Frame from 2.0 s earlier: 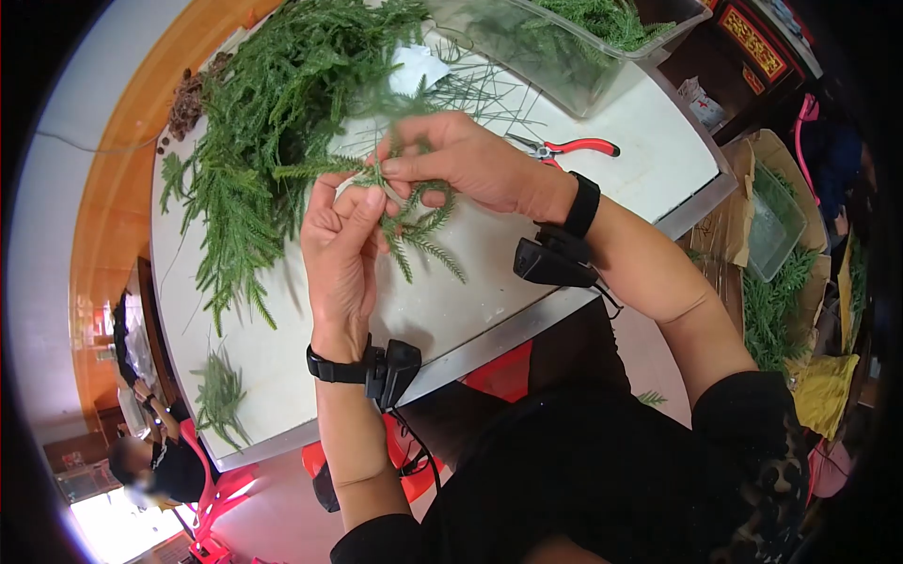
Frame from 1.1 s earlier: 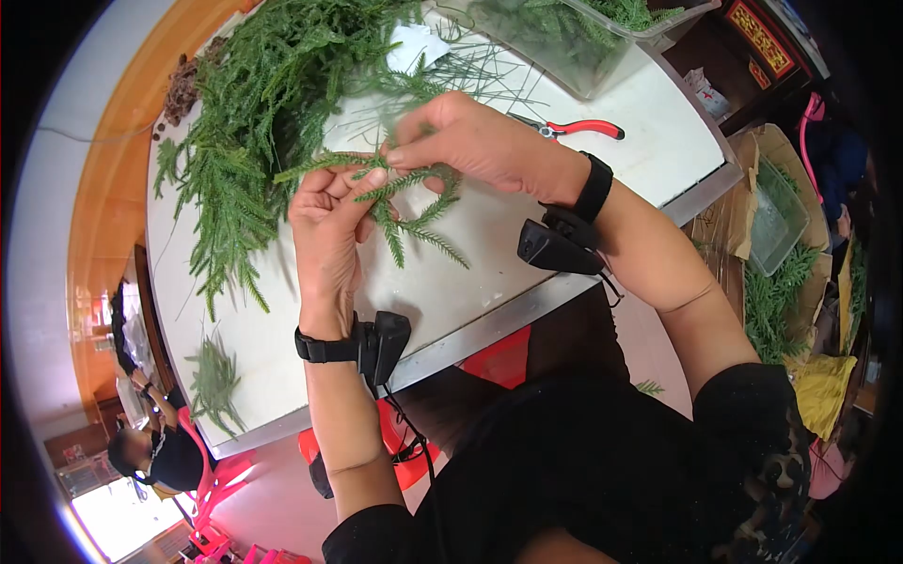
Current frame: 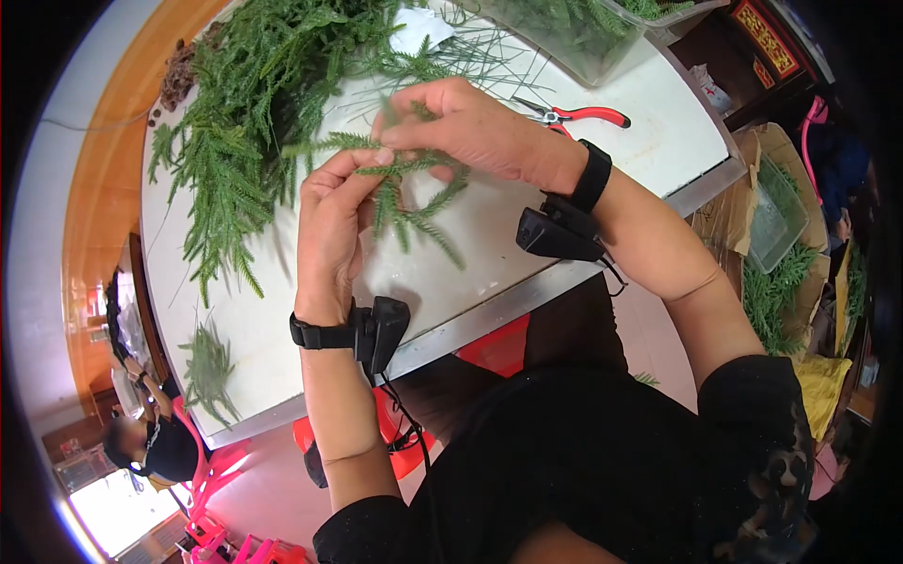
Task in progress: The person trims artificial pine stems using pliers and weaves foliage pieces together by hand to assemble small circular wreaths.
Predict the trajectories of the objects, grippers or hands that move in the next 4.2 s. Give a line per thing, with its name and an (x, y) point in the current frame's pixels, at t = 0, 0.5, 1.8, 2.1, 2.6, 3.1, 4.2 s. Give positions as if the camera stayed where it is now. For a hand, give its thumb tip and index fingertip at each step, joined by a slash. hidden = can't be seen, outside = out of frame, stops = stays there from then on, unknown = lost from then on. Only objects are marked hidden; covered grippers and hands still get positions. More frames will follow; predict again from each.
green artificial pine sprig wreath: (405, 180) (413, 186) (373, 156) (388, 169) (387, 150) (391, 174) (399, 162)
left hand: (380, 161)/(388, 159) (366, 165)/(387, 166) (342, 150)/(351, 145) (357, 148)/(349, 145) (344, 147)/(343, 120) (348, 161)/(364, 115) (379, 149)/(367, 147)
right hand: (383, 139)/(382, 144) (390, 149)/(384, 159) (381, 143)/(361, 144) (375, 117)/(379, 136) (378, 116)/(381, 126) (385, 137)/(379, 147) (390, 128)/(381, 126)

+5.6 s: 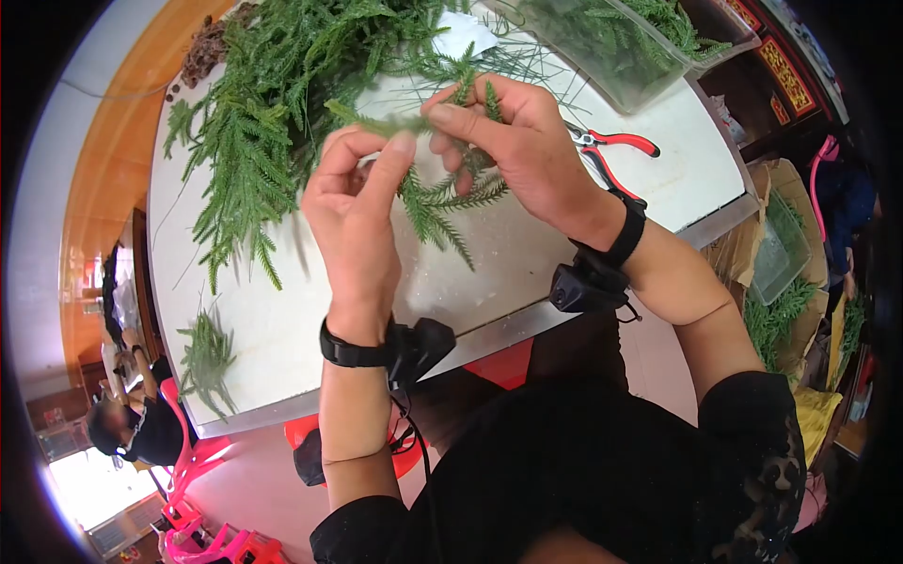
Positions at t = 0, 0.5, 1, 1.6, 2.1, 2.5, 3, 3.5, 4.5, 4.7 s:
green artificial pine sprig wreath: (430, 166) (431, 153) (449, 121) (161, 387) (200, 363) stops
green artificial pine sprig: hidden hidden hidden hidden hidden hidden hidden (212, 72) (311, 96) (324, 111)
left hand: (399, 149)/(396, 144) (398, 143)/(389, 127) (402, 143)/(400, 130) (145, 409)/(145, 401) (202, 373)/(181, 367) (180, 357)/(160, 360) (209, 172)/(214, 172) (106, 159)/(117, 149) (189, 194)/(194, 177) (191, 197)/(201, 179)
right hand: (440, 114)/(427, 120) (441, 113)/(430, 109) (451, 80)/(445, 74) (455, 117)/(447, 91) (470, 102)/(469, 75) (482, 94)/(479, 80) (466, 110)/(498, 151) (464, 112)/(503, 147) (469, 110)/(468, 128) (436, 111)/(421, 105)

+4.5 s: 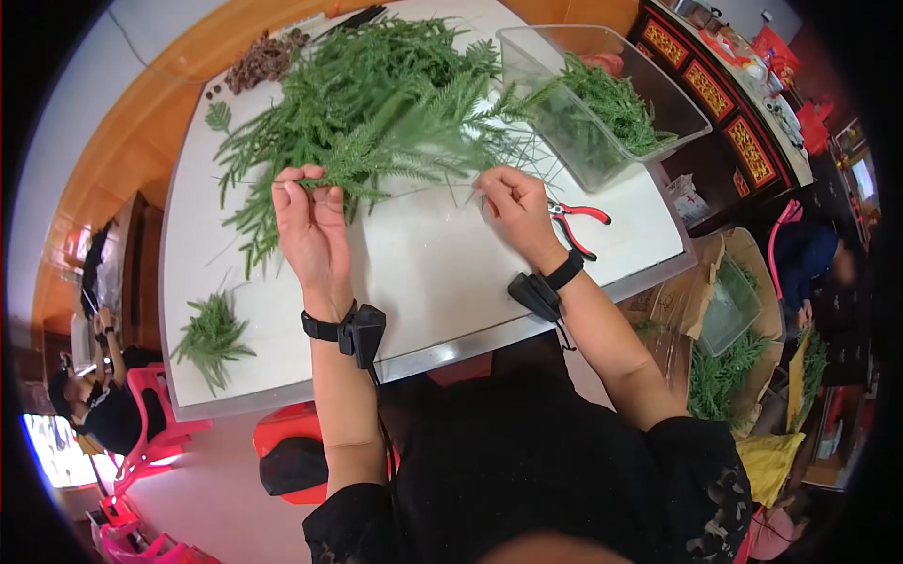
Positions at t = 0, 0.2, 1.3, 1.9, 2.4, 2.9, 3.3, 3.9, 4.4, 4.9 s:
green artificial pine sprig: (395, 148) (400, 161) (467, 142) (461, 163) (473, 157) (481, 163) (486, 169) (483, 172) (488, 177) (460, 186)
left hand: (286, 184)/(296, 174) (285, 187)/(297, 177) (374, 184)/(377, 164) (403, 190)/(391, 159) (420, 198)/(422, 186) (447, 223)/(460, 209) (467, 236)/(482, 223) (465, 233)/(473, 220) (476, 235)/(478, 226) (429, 197)/(427, 177)
right hand: (485, 180)/(480, 192) (468, 178)/(457, 172) (511, 128)/(493, 130) (531, 133)/(518, 135) (528, 121)/(500, 120) (510, 129)/(486, 124) (498, 137)/(485, 123) (494, 135)/(483, 127) (492, 132)/(477, 124) (463, 157)/(444, 151)

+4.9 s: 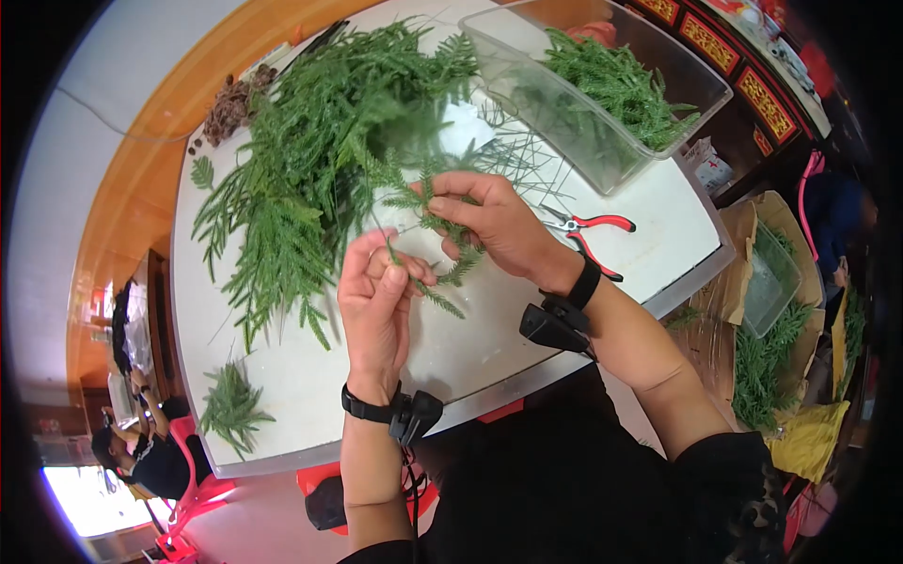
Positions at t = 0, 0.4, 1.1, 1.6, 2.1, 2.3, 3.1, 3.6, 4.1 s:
green artificial pine sprig: (437, 237) (417, 254) (430, 270) (434, 272) (436, 273) (439, 273) (441, 274) (456, 294) (436, 285)
left hand: (398, 265)/(394, 236) (391, 257)/(384, 231) (400, 260)/(388, 243) (404, 261)/(391, 248) (410, 263)/(393, 249) (413, 264)/(396, 250) (403, 262)/(407, 252) (415, 272)/(424, 266) (405, 260)/(400, 261)
right hand: (435, 199)/(414, 192) (424, 232)/(402, 228) (425, 246)/(409, 250) (425, 246)/(416, 256) (422, 246)/(419, 260) (424, 247)/(422, 260) (423, 243)/(425, 255) (432, 267)/(433, 278) (417, 251)/(417, 248)

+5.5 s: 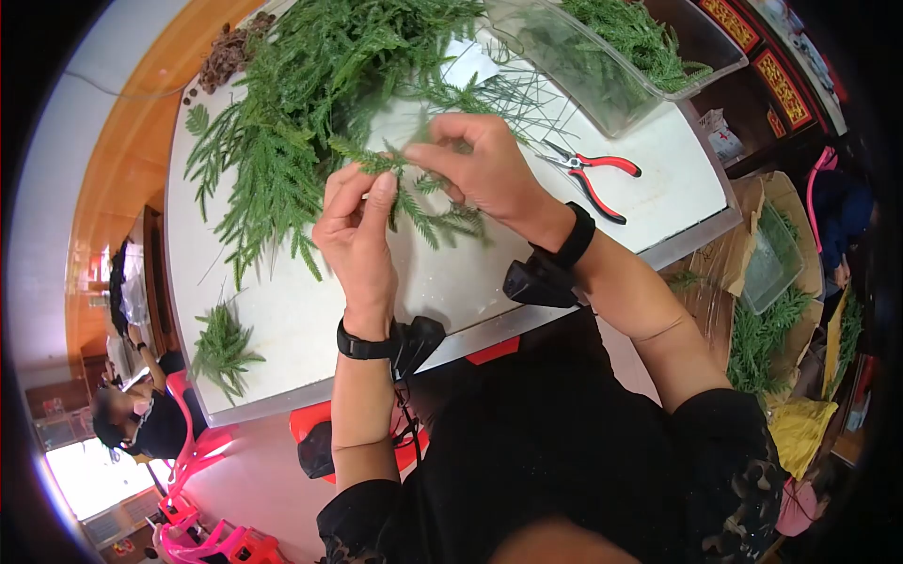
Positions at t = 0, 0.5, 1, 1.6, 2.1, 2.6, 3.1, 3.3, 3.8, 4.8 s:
green artificial pine sprig: (420, 190) (435, 206) (427, 200) (429, 199) (408, 193) (401, 192) (405, 210) (410, 197) (418, 201) (433, 187)
left hand: (392, 183)/(385, 176) (391, 185)/(385, 188) (385, 191)/(398, 185) (399, 193)/(391, 194) (377, 192)/(396, 193) (372, 187)/(387, 193) (374, 190)/(371, 190) (379, 185)/(375, 180) (396, 190)/(381, 176) (396, 179)/(386, 169)
right hand: (411, 152)/(429, 167) (411, 170)/(427, 186) (412, 166)/(408, 170) (415, 175)/(405, 168) (431, 207)/(400, 202) (429, 201)/(393, 198) (402, 181)/(408, 183) (410, 170)/(421, 175) (409, 168)/(412, 175) (415, 150)/(408, 155)

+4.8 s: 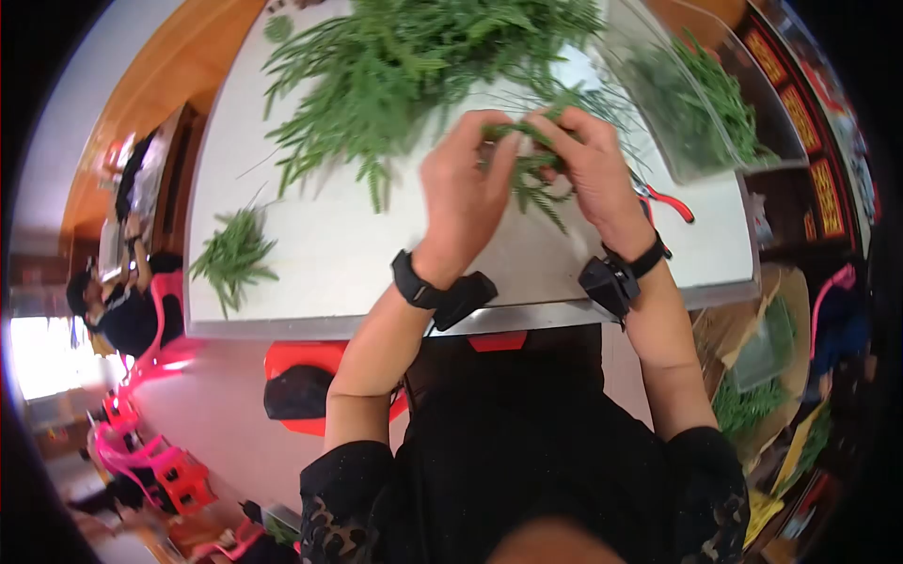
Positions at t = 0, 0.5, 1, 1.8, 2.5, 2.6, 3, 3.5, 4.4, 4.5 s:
green artificial pine sprig: (533, 162) (211, 234) (233, 250) (233, 264) stops
left hand: (511, 140)/(504, 127) (180, 225)/(182, 218) (224, 258)/(201, 247) outside unknown
right hand: (537, 122)/(523, 124) (564, 96)/(548, 84) (552, 103)/(543, 90) (550, 112)/(546, 97) (546, 116)/(543, 102) (552, 113)/(548, 100) (549, 113)/(546, 103) (556, 112)/(551, 99) stops

